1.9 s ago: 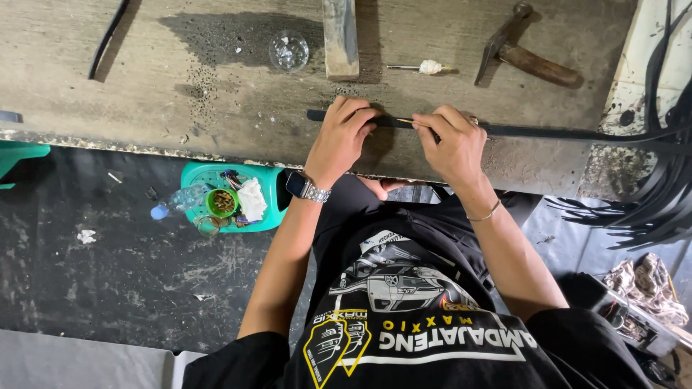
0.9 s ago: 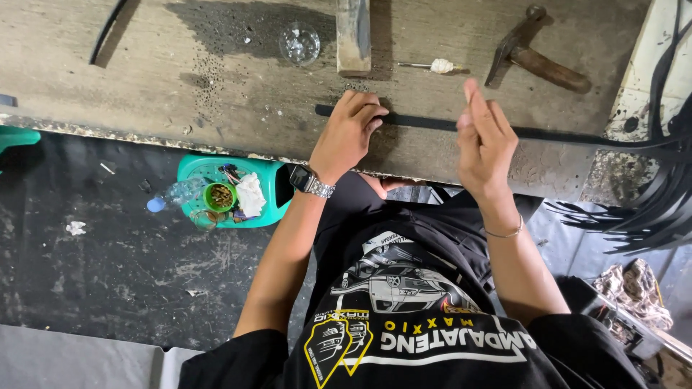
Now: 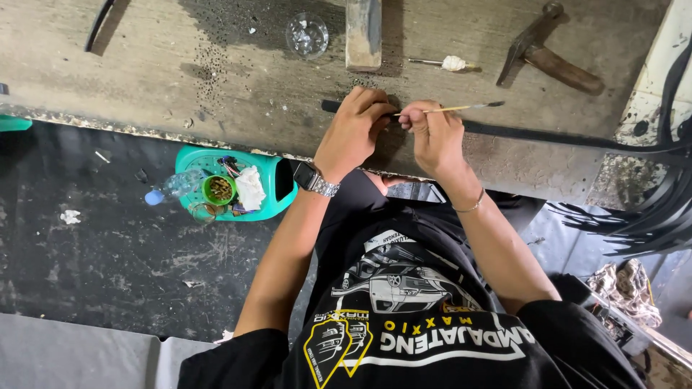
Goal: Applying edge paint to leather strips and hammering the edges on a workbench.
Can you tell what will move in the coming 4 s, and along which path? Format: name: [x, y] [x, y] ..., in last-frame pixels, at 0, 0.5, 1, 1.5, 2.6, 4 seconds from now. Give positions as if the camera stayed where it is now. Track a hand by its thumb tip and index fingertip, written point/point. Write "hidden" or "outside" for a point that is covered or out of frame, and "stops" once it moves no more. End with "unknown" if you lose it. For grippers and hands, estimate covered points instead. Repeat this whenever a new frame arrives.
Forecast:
thin wooden paintbrush: [449, 109] [443, 109] [477, 96] [442, 116] [505, 99] [477, 127]
right hand: [414, 111]/[405, 116] [410, 110]/[405, 117] [442, 99]/[425, 111] [415, 115]/[414, 118] [467, 103]/[449, 116] [452, 121]/[450, 127]

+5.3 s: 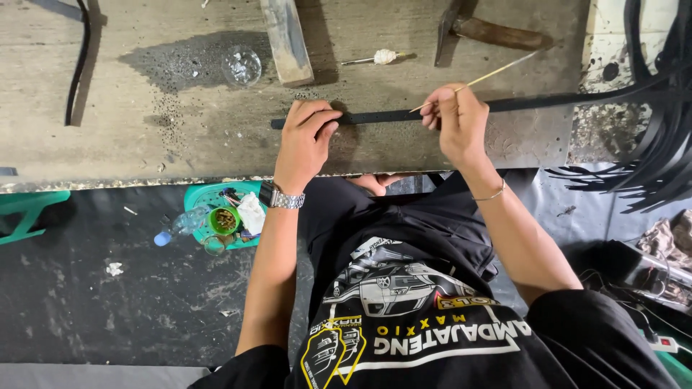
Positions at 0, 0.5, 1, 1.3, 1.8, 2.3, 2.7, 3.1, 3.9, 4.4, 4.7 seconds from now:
thin wooden paintbrush: [476, 81] [478, 81] [481, 85] [481, 89] [460, 106] [472, 104] [450, 112] [498, 86] [491, 99] [489, 94] [510, 97]
left hand: [335, 119]/[339, 116] [361, 121]/[362, 108] [413, 118]/[412, 114] [415, 117]/[413, 113] [415, 116]/[413, 111] [414, 118]/[412, 109] [416, 118]/[413, 111] [412, 117]/[413, 109] [438, 116]/[434, 110] stops
right hand: [447, 90]/[431, 105] [448, 90]/[434, 104] [454, 92]/[438, 106] [450, 98]/[436, 111] [433, 108]/[429, 116] [443, 104]/[434, 115] [428, 112]/[427, 119] [472, 92]/[456, 106] [459, 103]/[448, 112] [467, 99]/[454, 113] [483, 100]/[467, 112]

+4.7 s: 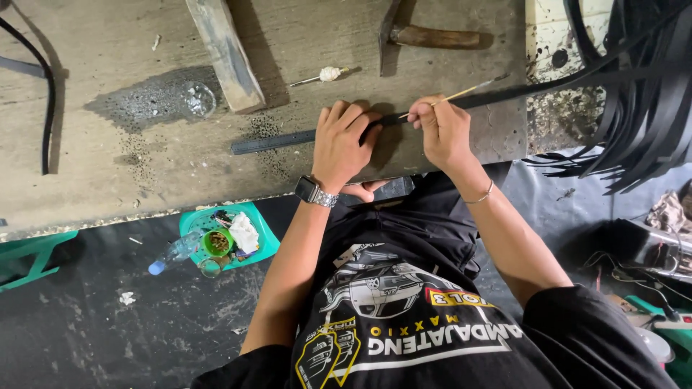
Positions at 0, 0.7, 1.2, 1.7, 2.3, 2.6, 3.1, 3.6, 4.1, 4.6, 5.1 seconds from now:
thin wooden paintbrush: [451, 97] [452, 96] [467, 93] [480, 95] [452, 106] [437, 110] [494, 75] [325, 72] [257, 75] stops
long black leather strip: [465, 102] [465, 102] [465, 102] [465, 102] [465, 102] [465, 102] [465, 102] [465, 102] [465, 102] [427, 106] [417, 108]
long black leather strip: hidden hidden hidden hidden hidden hidden hidden hidden hidden [361, 131] [387, 127]
left hand: [383, 123]/[378, 120] [383, 121]/[379, 119] [399, 125]/[395, 113] [411, 119]/[406, 113] [412, 118]/[406, 113] [412, 119]/[404, 115] [412, 120]/[399, 120] [334, 142]/[328, 126] [301, 146]/[296, 134] [298, 133]/[300, 122] [321, 141]/[320, 133]
right hand: [425, 104]/[414, 115] [428, 100]/[418, 116] [443, 96]/[429, 108] [458, 96]/[441, 108] [430, 107]/[425, 116] [418, 111]/[418, 119] [459, 88]/[440, 105] [320, 105]/[333, 122] [270, 93]/[272, 87] [386, 133]/[381, 130] [402, 133]/[399, 122]

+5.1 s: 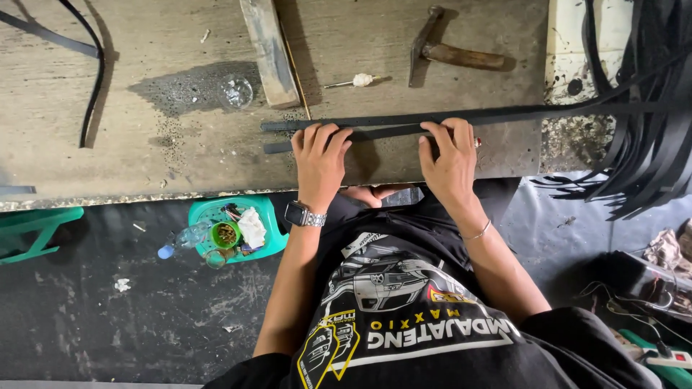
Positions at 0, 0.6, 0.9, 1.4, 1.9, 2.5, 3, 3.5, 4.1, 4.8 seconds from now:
metal punch with white wrapped grip: [362, 80] [362, 80] [362, 80] [362, 80] [362, 80] [362, 80] [360, 109] [360, 121] stops
long black leather strip: [441, 117] [460, 118] stops
long black leather strip: [415, 130] [440, 131] [473, 123] [440, 50] [382, 36] [388, 83] stops
left hand: [349, 139]/[349, 131] [349, 138]/[350, 134] [359, 139]/[361, 130] [387, 136]/[383, 127] [392, 133]/[383, 124] [363, 88]/[361, 63] [363, 112]/[364, 95] [368, 129]/[362, 113] [368, 130]/[361, 114] [363, 128]/[364, 110]
right hand: [426, 138]/[424, 128] [434, 140]/[442, 126] [433, 150]/[418, 158] [457, 23]/[435, 7] [397, 58]/[393, 35] [387, 150]/[393, 116] [385, 165]/[391, 118] [383, 168]/[390, 122] [381, 166]/[391, 123] [387, 161]/[392, 121]

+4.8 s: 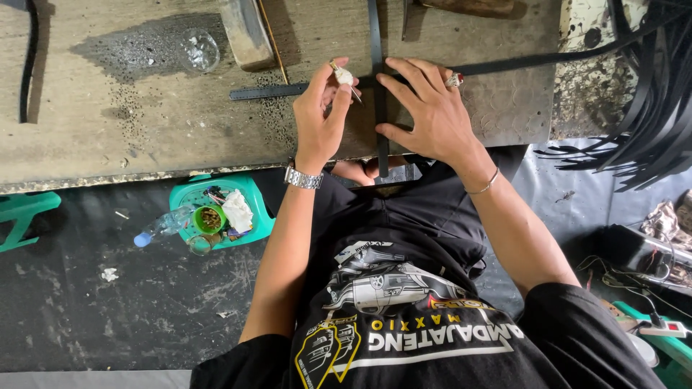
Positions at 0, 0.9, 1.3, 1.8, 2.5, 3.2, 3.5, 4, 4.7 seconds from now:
metal punch with white wrapped grip: [344, 77] [342, 83] [342, 84] [349, 82] [365, 79] [373, 90] [366, 83] [362, 78] [370, 84]
left hand: [347, 83]/[348, 62] [352, 85]/[345, 68] [346, 87]/[354, 75] [359, 87]/[359, 72] [371, 85]/[372, 71] [375, 94]/[383, 83] [370, 88]/[374, 77] [368, 83]/[371, 73] [372, 89]/[376, 76]

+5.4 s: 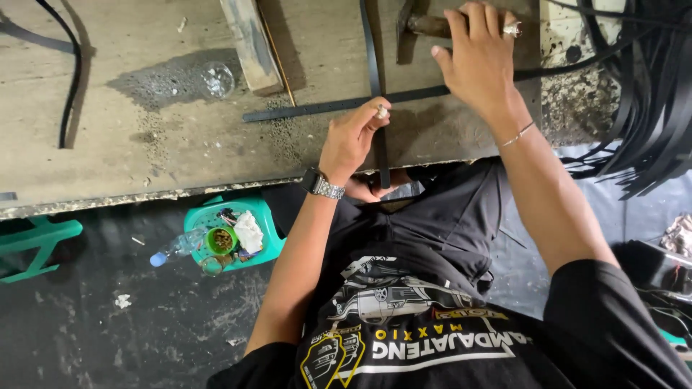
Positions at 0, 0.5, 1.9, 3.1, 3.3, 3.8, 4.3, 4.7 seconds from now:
wooden-handled hammer: [441, 27] [430, 68] [454, 30] [454, 30] [454, 30] [451, 31] [448, 103] [446, 57]
metal punch with white wrapped grip: [382, 112] [382, 112] [340, 85] [368, 100] [372, 105] [377, 108] stops
left hand: [382, 118]/[388, 109] [378, 120]/[387, 104] [346, 89]/[351, 82] [372, 103]/[374, 93] [371, 109]/[380, 101] [376, 115]/[385, 106] stops
right hand: [434, 49]/[450, 17] [429, 95]/[447, 96] [373, 132]/[379, 96] [372, 145]/[380, 99] [386, 117]/[390, 85] [451, 50]/[470, 55] [444, 134]/[462, 132] [450, 79]/[470, 69]

